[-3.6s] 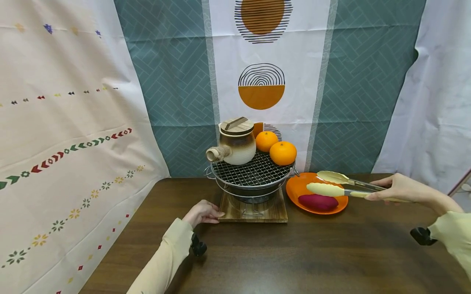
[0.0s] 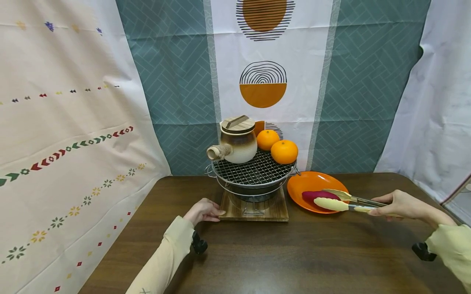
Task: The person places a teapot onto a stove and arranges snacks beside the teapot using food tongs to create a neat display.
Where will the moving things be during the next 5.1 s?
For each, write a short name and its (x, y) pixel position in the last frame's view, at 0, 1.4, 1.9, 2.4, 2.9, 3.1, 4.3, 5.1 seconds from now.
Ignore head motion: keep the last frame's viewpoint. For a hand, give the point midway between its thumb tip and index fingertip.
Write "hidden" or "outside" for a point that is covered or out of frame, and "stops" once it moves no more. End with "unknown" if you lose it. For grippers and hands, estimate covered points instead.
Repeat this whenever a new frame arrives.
metal tongs with cream tips: (359, 204) (365, 191) (368, 185) (371, 178) (372, 169) (371, 166) (368, 153) (360, 150)
purple sweet potato: (322, 198) (326, 181) (329, 174) (332, 167) (331, 158) (331, 155) (323, 142) (313, 140)
right hand: (370, 207) (379, 195) (383, 189) (388, 182) (390, 173) (390, 171) (389, 157) (378, 156)

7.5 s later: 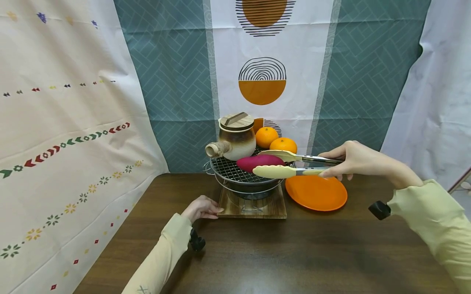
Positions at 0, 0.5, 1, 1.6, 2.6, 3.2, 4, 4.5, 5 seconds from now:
metal tongs with cream tips: (303, 165) (298, 165) (295, 166) (292, 166) (282, 167) (282, 166) (284, 163) (290, 160) (298, 154)
purple sweet potato: (260, 163) (256, 164) (255, 164) (252, 164) (244, 166) stops
right hand: (318, 166) (312, 167) (309, 168) (305, 168) (294, 169) (294, 168) (297, 167) (303, 162) (312, 158)

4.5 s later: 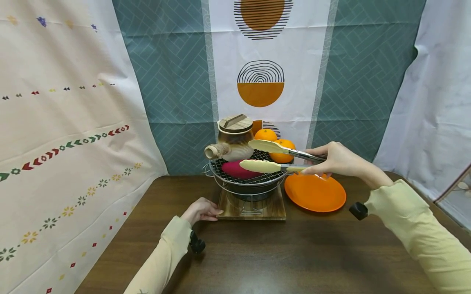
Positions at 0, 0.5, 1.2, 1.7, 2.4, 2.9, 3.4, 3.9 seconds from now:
metal tongs with cream tips: (288, 161) (297, 156) (309, 149) (327, 141) (340, 144) (345, 150) (348, 159) (353, 166)
right hand: (302, 163) (311, 159) (323, 153) (336, 153) (349, 159) (353, 164) (357, 176) (362, 183)

